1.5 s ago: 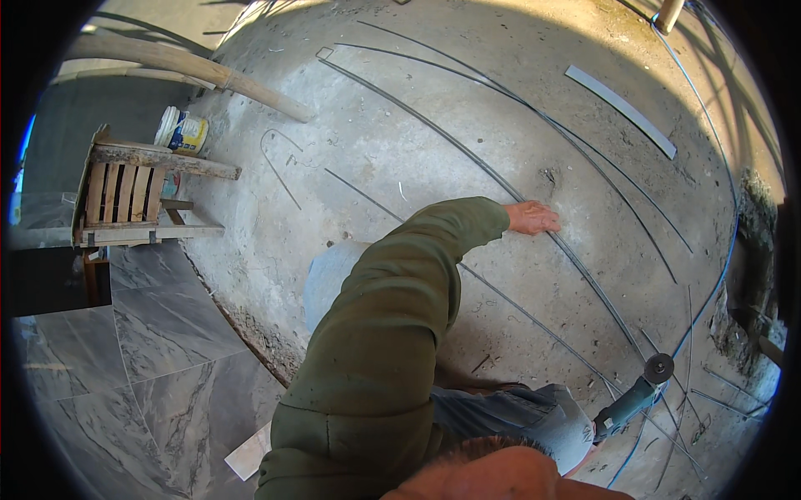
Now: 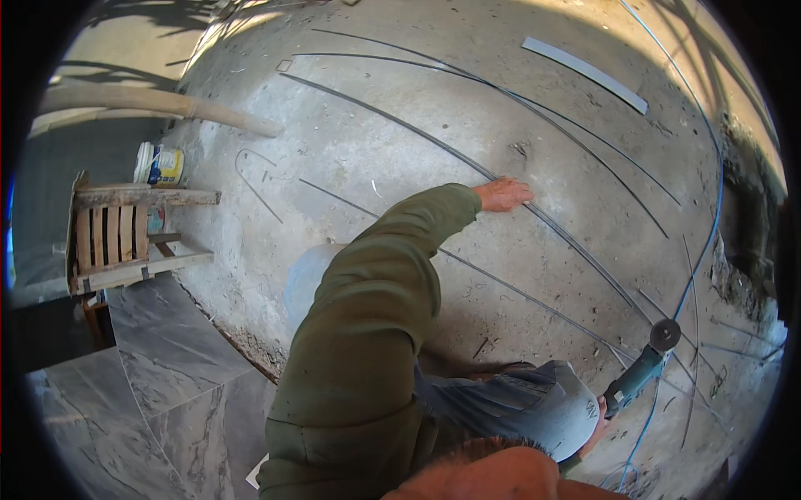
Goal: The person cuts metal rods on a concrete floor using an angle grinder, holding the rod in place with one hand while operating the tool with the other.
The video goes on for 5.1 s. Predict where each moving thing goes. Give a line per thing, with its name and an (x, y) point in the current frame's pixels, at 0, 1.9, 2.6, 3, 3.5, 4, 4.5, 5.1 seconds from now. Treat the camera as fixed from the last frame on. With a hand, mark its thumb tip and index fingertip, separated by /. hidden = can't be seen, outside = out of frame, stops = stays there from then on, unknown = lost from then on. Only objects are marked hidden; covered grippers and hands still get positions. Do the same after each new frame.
teal angle grinder: (640, 371) (627, 337) (627, 337) (626, 337) (625, 341) (628, 335) stops
thin metal rod: (463, 157) (524, 205) (521, 204) (521, 203) (519, 203) stops
left hand: (517, 201)/(522, 198) (573, 249)/(575, 245) stops
right hand: (601, 394)/(601, 397) (601, 374)/(618, 359) stops

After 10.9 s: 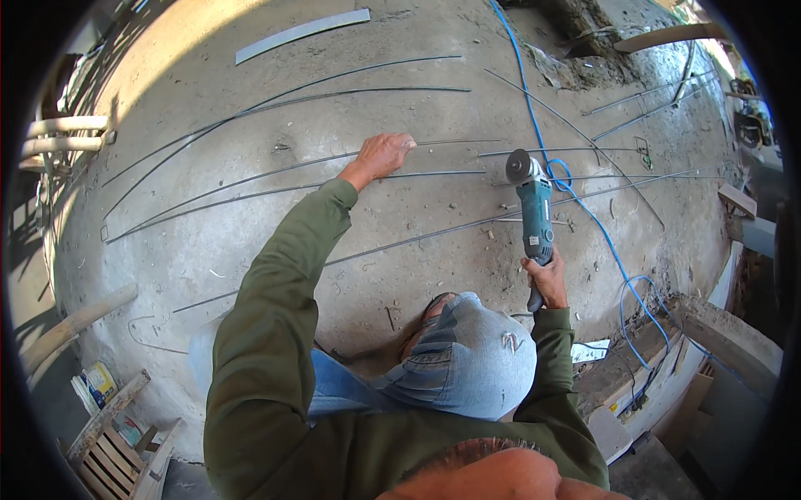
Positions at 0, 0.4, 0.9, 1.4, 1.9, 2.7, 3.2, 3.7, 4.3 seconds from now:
teal angle grinder: (534, 210) (562, 231) (563, 233) (562, 253) (577, 276) (580, 284) (582, 273) (574, 250) (562, 230)
thin metal rod: (307, 162) (285, 150) (295, 75) (252, 81) stops
thin metal rod: (601, 176) (601, 176) (601, 176) (601, 176) (601, 176) (612, 180) (570, 175) (445, 171) (312, 185)
left hand: (412, 146)/(410, 145) (417, 129)/(413, 128) (383, 125)/(382, 113) (448, 187)/(449, 181) (497, 186)/(498, 178) (513, 184)/(504, 181) (422, 186)/(415, 183) (302, 199)/(297, 200) (193, 234)/(192, 233)
right hand: (526, 262)/(534, 246) (543, 271)/(551, 268) (541, 274)/(550, 273) (537, 282)/(544, 277) (553, 292)/(551, 297) (555, 300)/(553, 303) (555, 292)/(553, 297) (547, 275)/(545, 281) (543, 260)/(541, 267)

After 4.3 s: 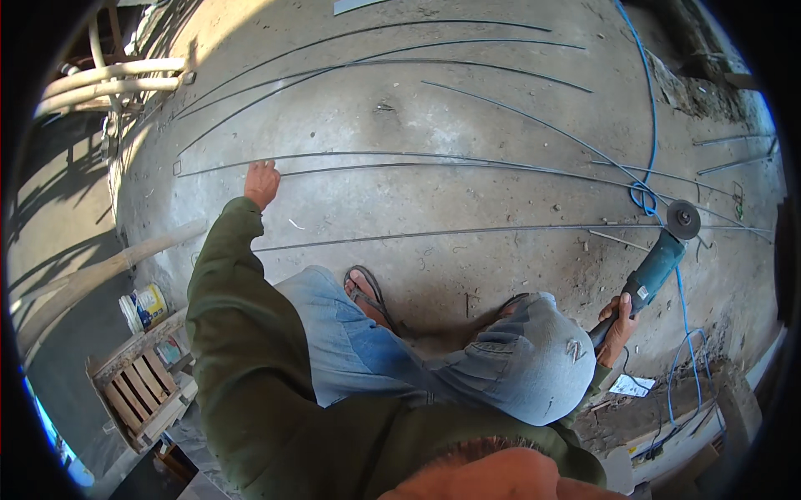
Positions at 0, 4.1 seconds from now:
thin metal rod: (419, 155) (319, 158)
left hand: (277, 178)/(277, 177) (269, 159)/(270, 153)

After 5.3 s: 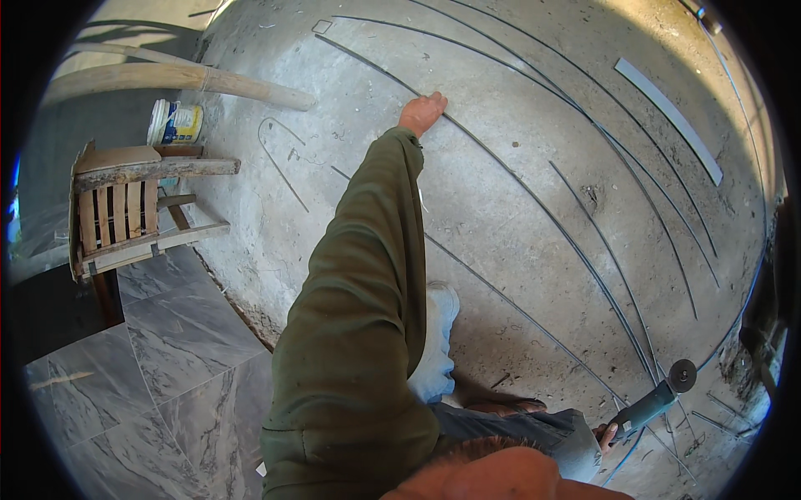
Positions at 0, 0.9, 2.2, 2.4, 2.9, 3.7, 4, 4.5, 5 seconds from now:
thin metal rod: (532, 195) (537, 208) (591, 267) stops
left hand: (435, 108)/(437, 105) (444, 103)/(449, 95) (613, 305)/(618, 296) stops

